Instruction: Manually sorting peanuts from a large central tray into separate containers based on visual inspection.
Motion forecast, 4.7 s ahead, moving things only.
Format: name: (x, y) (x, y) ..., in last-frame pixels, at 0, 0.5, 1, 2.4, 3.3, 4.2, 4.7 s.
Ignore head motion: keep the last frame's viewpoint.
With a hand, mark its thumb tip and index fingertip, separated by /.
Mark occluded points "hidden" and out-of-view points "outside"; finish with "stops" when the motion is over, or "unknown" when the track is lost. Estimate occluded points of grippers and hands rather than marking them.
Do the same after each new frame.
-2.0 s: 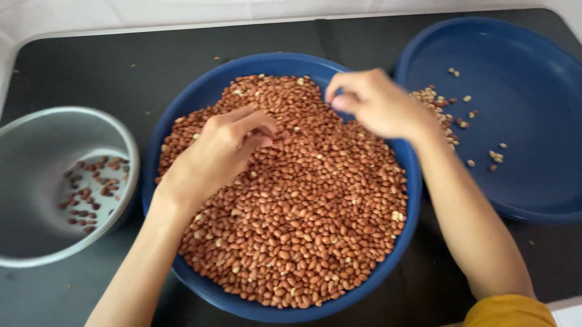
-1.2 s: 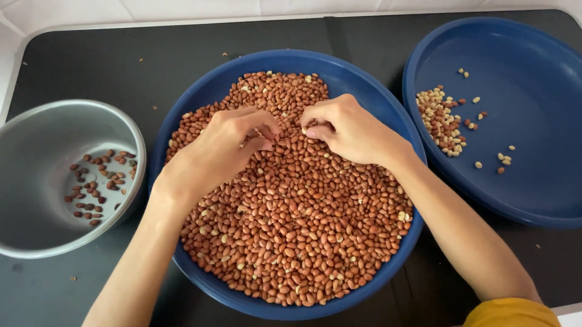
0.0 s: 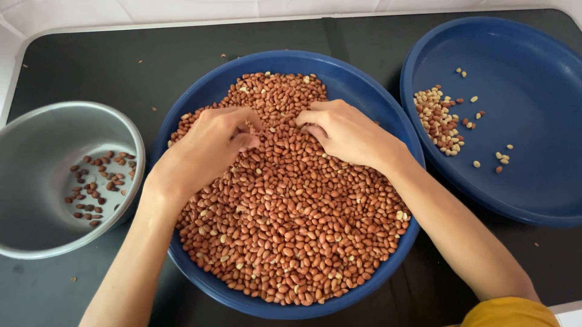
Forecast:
left hand: (254, 135)/(263, 129) (250, 135)/(255, 133) (265, 143)/(266, 139) (241, 141)/(236, 179) (221, 161)/(212, 182) (223, 155)/(216, 170) (232, 148)/(236, 154)
right hand: (313, 125)/(291, 122) (387, 89)/(374, 101) (405, 93)/(385, 93) (327, 156)/(329, 165) (330, 150)/(334, 158) (325, 159)/(327, 164) (324, 156)/(330, 162)

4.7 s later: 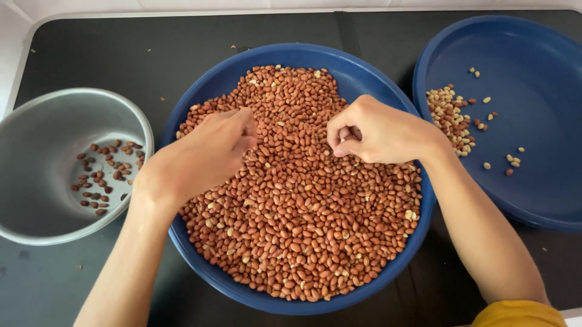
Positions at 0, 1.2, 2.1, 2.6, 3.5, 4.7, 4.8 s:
left hand: (244, 140)/(247, 146) (248, 153)/(261, 161) (270, 127)/(279, 122) (261, 124)/(274, 130) (282, 132)/(282, 136) (307, 128)/(303, 136) (309, 130)/(304, 137)
right hand: (336, 152)/(343, 159) (364, 122)/(357, 128) (351, 142)/(350, 143) (335, 149)/(336, 156) (405, 109)/(408, 124) (305, 139)/(302, 131) (308, 140)/(302, 133)

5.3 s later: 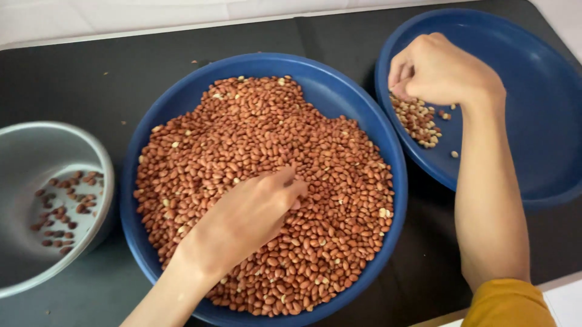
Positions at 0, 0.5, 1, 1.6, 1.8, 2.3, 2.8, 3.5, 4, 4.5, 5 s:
pale peanut: hidden hidden (312, 142) (310, 144) (305, 151) (282, 149) hidden hidden hidden hidden hidden
left hand: (282, 219)/(299, 200) (271, 197)/(296, 195) (280, 212)/(314, 195) (286, 212)/(318, 203) (280, 205)/(305, 205) (258, 156)/(263, 159) (279, 159)/(278, 150) (272, 161)/(273, 150) (246, 167)/(265, 167) (243, 171)/(248, 162) (256, 170)/(258, 169)
right hand: (419, 89)/(399, 99) (356, 119)/(334, 129) (325, 142)/(321, 150) (319, 144)/(314, 157) (317, 149)/(313, 155) (277, 154)/(291, 152) (284, 155)/(286, 155) (421, 81)/(378, 78) (294, 158)/(284, 167) (270, 177)/(268, 182) (283, 142)/(281, 153)

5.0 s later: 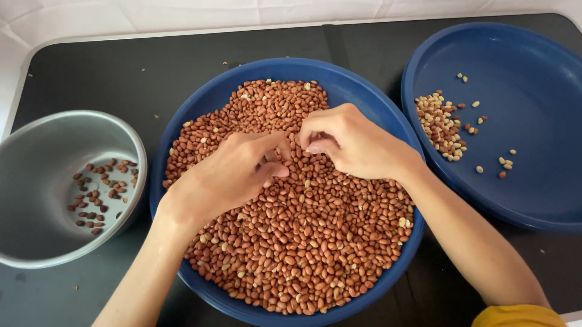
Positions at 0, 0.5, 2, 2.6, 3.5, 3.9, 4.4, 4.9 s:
pale peanut: hidden hidden (316, 145) (298, 148) (444, 82) hidden hidden hidden
left hand: (283, 168)/(284, 167) (280, 158)/(288, 166) (283, 146)/(293, 141) (289, 150)/(293, 139) (292, 146)/(298, 141) (296, 157)/(292, 133) (297, 159)/(299, 144) (301, 156)/(300, 152)
right hand: (310, 144)/(307, 153) (309, 152)/(310, 160) (315, 147)/(302, 140) (297, 147)/(298, 138) (466, 85)/(437, 82) (304, 150)/(302, 149) (298, 152)/(303, 156) (363, 114)/(365, 120)

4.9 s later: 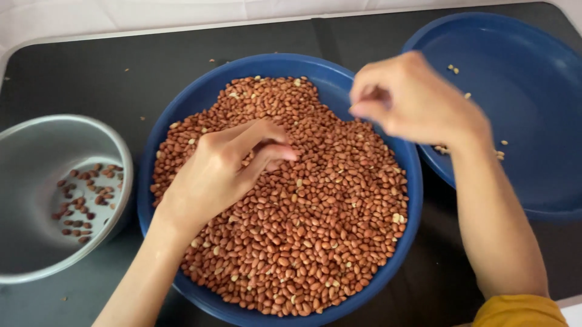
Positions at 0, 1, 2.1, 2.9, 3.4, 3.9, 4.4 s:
left hand: (289, 158)/(288, 153) (290, 156)/(293, 138) (302, 168)/(307, 148) (296, 163)/(300, 161) (252, 175)/(258, 165) (219, 208)/(225, 200) (227, 223)/(226, 219)
right hand: (353, 112)/(355, 117) (290, 155)/(303, 155) (437, 81)/(438, 98) (337, 147)/(333, 148) (342, 155)/(338, 161) (350, 172)/(355, 183) (361, 199)/(357, 198)

